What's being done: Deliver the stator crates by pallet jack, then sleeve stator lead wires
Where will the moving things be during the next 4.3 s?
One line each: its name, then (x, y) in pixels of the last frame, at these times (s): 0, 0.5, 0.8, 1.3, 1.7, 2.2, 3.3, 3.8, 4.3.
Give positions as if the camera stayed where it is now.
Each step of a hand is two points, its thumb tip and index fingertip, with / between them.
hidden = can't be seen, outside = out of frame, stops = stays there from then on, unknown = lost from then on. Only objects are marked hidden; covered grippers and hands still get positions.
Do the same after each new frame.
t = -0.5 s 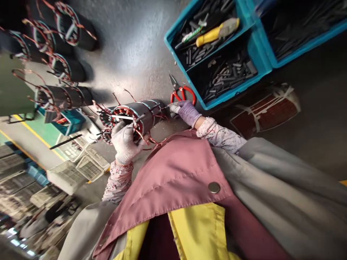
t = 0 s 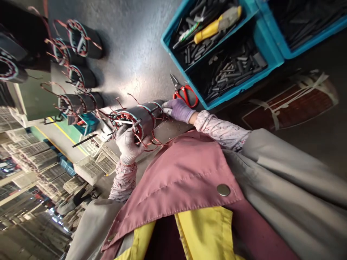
stator with red lead wires: (133, 124) (135, 122) (138, 125) (138, 125) (140, 124) (138, 124) (108, 88) (126, 93) (116, 105)
black insulating sleeves: (161, 108) (167, 106) (170, 107) (128, 121) (141, 126) (134, 122) (146, 113) hidden hidden
left hand: (147, 137)/(138, 130) (146, 135)/(137, 129) (127, 141)/(117, 134) (107, 123)/(109, 120) (137, 137)/(144, 127) (138, 141)/(141, 141) (105, 90)/(111, 85) (132, 95)/(135, 93) (139, 118)/(142, 115)
right hand: (163, 111)/(160, 111) (168, 107)/(162, 98) (176, 107)/(171, 102) (144, 131)/(136, 123) (154, 134)/(143, 125) (150, 135)/(142, 126) (143, 108)/(146, 106) (138, 117)/(141, 115) (154, 125)/(151, 116)

